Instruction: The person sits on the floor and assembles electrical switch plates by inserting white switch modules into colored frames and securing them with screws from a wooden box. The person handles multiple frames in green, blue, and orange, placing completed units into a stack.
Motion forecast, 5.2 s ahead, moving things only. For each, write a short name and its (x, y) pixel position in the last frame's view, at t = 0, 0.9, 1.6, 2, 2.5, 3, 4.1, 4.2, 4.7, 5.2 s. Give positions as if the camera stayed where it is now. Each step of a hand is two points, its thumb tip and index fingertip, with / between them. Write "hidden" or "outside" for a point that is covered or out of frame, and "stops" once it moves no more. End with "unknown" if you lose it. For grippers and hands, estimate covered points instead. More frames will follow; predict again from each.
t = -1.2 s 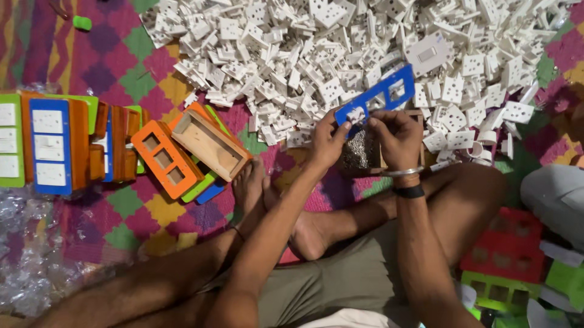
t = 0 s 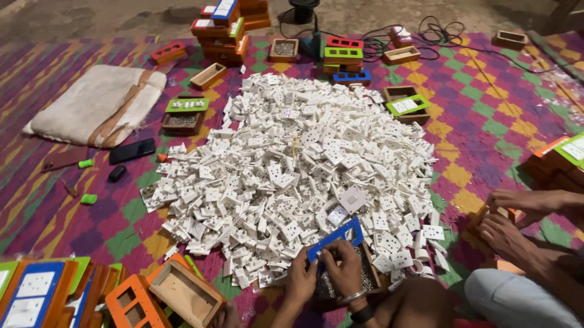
blue switch plate frame: (335, 241) (363, 226) (485, 253) (369, 250) (315, 271) (332, 274) (309, 273) (317, 278) stops
white socket module: hidden hidden (455, 259) (349, 267) (302, 302) (311, 305) (298, 297) (306, 299) stops
white switch module: hidden hidden hidden hidden hidden hidden (345, 258) (333, 280) (310, 286) (307, 286)
left hand: (316, 261)/(313, 248) (341, 252)/(339, 233) (429, 272)/(444, 248) (338, 289)/(349, 264) (316, 320)/(283, 279) (322, 317)/(294, 274) (307, 306)/(282, 269) (310, 310)/(292, 272) (322, 305)/(294, 274) (315, 305)/(295, 275)
right hand: (323, 250)/(327, 250) (360, 229)/(365, 233) (484, 256)/(491, 266) (375, 257)/(378, 262) (316, 303)/(314, 274) (331, 306)/(335, 287) (351, 256)/(342, 239) (330, 282)/(329, 264) (312, 289)/(318, 287) (310, 289)/(313, 288)

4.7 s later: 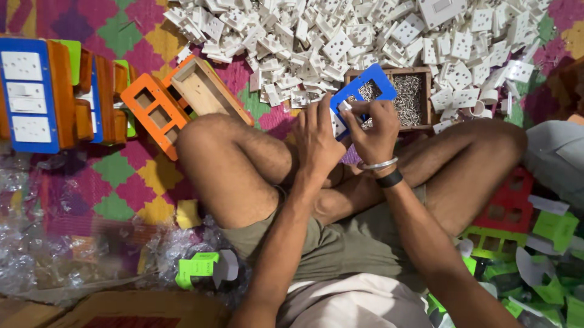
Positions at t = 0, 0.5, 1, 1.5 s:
blue switch plate frame: (360, 101) (360, 102) (357, 113) (354, 107)
white switch module: (345, 108) (342, 108) (342, 120) (344, 114)
left hand: (352, 129)/(328, 92) (345, 128)/(329, 94) (342, 140)/(328, 101) (345, 131)/(328, 97)
right hand: (346, 111)/(355, 110) (346, 111)/(350, 110) (336, 20)/outside (365, 93)/(373, 85)

